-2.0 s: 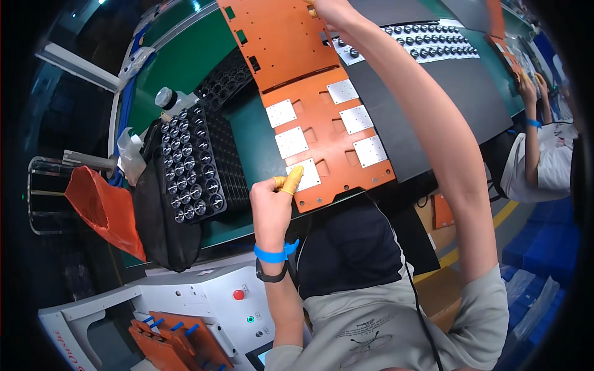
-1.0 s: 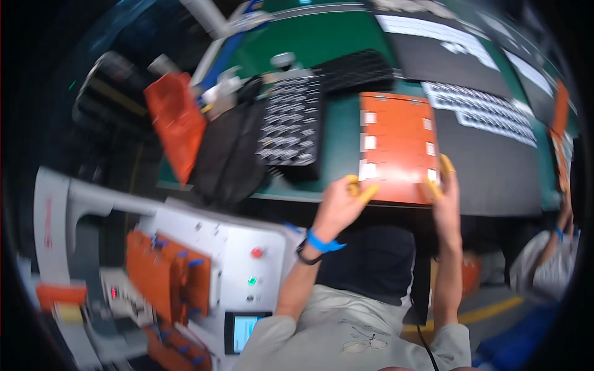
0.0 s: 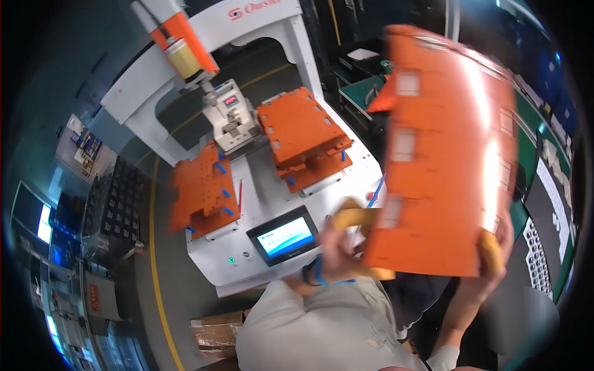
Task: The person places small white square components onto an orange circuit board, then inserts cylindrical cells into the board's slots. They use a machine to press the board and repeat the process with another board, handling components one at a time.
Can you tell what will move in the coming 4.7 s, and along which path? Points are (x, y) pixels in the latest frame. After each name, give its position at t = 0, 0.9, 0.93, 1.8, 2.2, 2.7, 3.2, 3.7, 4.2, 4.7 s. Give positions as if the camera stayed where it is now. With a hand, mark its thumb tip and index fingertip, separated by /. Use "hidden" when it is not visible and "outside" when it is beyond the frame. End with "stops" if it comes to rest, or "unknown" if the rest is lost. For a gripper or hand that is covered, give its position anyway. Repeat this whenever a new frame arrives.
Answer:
orange hinged fixture: (444, 158) (195, 182) (194, 182) (199, 180) (199, 180) (199, 180) (199, 180) (199, 180) hidden hidden
orange hinged fixture: (301, 128) (301, 128) (301, 128) (295, 128) (286, 133) (293, 130) (296, 128) (278, 135) (321, 154) (438, 227)
left hand: (379, 270)/(369, 213) (206, 199)/(172, 219) (204, 199)/(171, 219) (234, 247)/(215, 250) (262, 244)/(239, 238) (292, 222)/(271, 212) (282, 238)/(264, 232) (265, 218)/(256, 204) (345, 205)/(345, 184) (376, 216)/(398, 213)
right hand: (491, 237)/(496, 206) (205, 178)/(206, 177) (203, 178)/(205, 177) (310, 169)/(305, 131) (299, 145)/(293, 133) (305, 148)/(297, 132) (307, 153)/(301, 135) (275, 169)/(276, 164) (294, 236)/(298, 213) (433, 287)/(453, 257)

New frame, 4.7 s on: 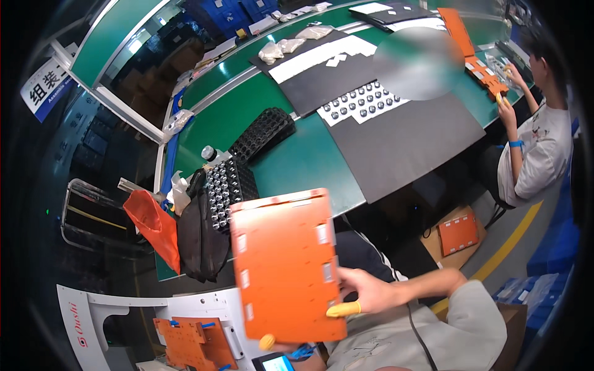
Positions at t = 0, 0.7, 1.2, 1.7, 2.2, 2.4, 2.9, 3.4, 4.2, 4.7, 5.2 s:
orange hinged fixture: (287, 267) (318, 188) (312, 174) (309, 171) (310, 148) stops
white square plate with black lens: hidden hidden hidden hidden (331, 144) (331, 144) (328, 145) (330, 131) (381, 147) (355, 122) (355, 117)
white square plate with black lens: hidden hidden hidden hidden (338, 161) (338, 161) (337, 163) (351, 146) (366, 154) stops
left hand: (265, 318)/(269, 291) (303, 242)/(296, 229) (312, 230)/(298, 220) (316, 230)/(301, 220) (321, 229)/(301, 218) stops
right hand: (333, 312)/(313, 276) (349, 182)/(342, 188) (340, 214)/(339, 162) (333, 181)/(318, 162) (306, 86)/(304, 92) (306, 98)/(316, 99) (340, 143)/(349, 142) (339, 127)/(346, 134) (389, 150)/(394, 141) (367, 124)/(364, 115) (366, 119)/(363, 110)

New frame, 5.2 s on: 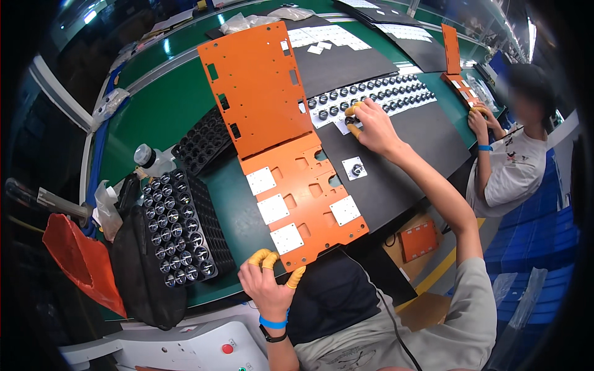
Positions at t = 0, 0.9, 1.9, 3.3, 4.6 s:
white square plate with black lens: (355, 169) (338, 129) stops
white square plate with black lens: (344, 211) (344, 211) (351, 198) (327, 132) (329, 130)
right hand: (353, 125)/(351, 114) (344, 133)/(340, 124) (353, 191)/(366, 190) (332, 137)/(332, 125) (320, 223)/(331, 216)

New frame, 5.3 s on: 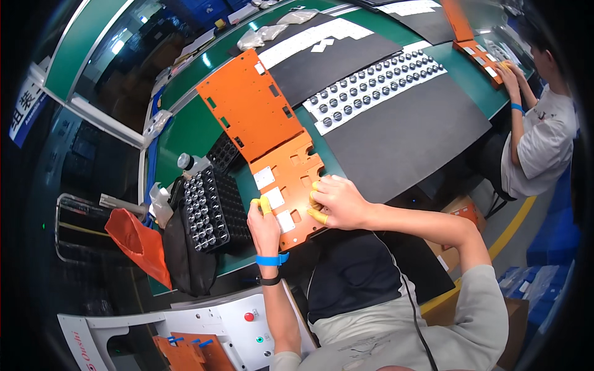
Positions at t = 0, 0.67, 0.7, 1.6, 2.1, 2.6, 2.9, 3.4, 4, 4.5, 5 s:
white square plate with black lens: (274, 198) (277, 196) (276, 197) (327, 180) (450, 87) (450, 78) (442, 68) (445, 73) stops
white square plate with black lens: (286, 222) (286, 222) (286, 222) (318, 228) (313, 237) (307, 241) (309, 240) (328, 215) (440, 96) (446, 80) (448, 80)
left hand: (264, 200)/(265, 206) (266, 198)/(267, 202) (266, 198)/(267, 202) (317, 190)/(332, 183) (309, 195)/(328, 184) (306, 202)/(320, 197) (308, 197)/(328, 186) (322, 176)/(340, 168) (337, 186)/(336, 182) (335, 194)/(339, 191) (330, 194)/(336, 196)
right hand: (313, 211)/(322, 205) (316, 208)/(323, 202) (316, 209)/(323, 202) (337, 187)/(339, 170) (450, 87)/(455, 76) (452, 80)/(455, 69) (445, 73)/(448, 60) (342, 220)/(341, 198) (441, 100)/(442, 91) (447, 82)/(448, 74) (442, 99)/(442, 96)

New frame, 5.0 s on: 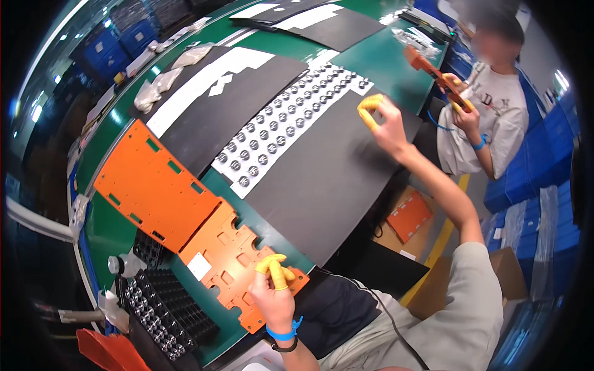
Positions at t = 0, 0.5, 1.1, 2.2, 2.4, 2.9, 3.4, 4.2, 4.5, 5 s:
orange hinged fixture with white label: (436, 78) (461, 136) (445, 216) outside outside hidden hidden outside stops
left hand: (275, 262)/(282, 260) (274, 257)/(281, 256) (331, 297)/(335, 271) outside outside unknown
right hand: (366, 111)/(365, 108) (497, 158)/(471, 141) (467, 222)/(458, 203) outside/(304, 369) outside outside outside outside outside outside

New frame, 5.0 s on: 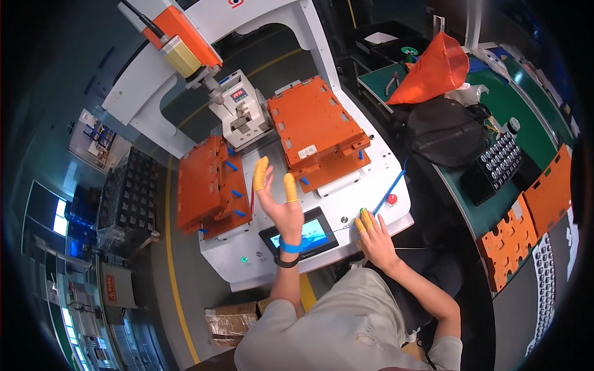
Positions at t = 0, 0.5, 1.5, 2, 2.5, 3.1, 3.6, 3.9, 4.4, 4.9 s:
orange hinged fixture: (203, 184) (203, 183) (186, 190) (323, 162) (487, 332) (459, 365) outside outside (401, 367) (398, 366)
left hand: (288, 176)/(259, 165) (197, 210)/(216, 219) (175, 208)/(175, 195) (229, 227)/(256, 200) (429, 275)/(439, 290) (436, 336)/(447, 332) (443, 281)/(447, 281) (452, 262)/(455, 261) (449, 260)/(447, 264) (512, 224)/(514, 213)
right hand: (362, 242)/(360, 221) (362, 236)/(354, 217) (380, 225)/(377, 208) (391, 265)/(395, 236) (443, 351)/(458, 341) outside/(438, 369) outside outside (392, 370)/(391, 367) (387, 361)/(385, 365)

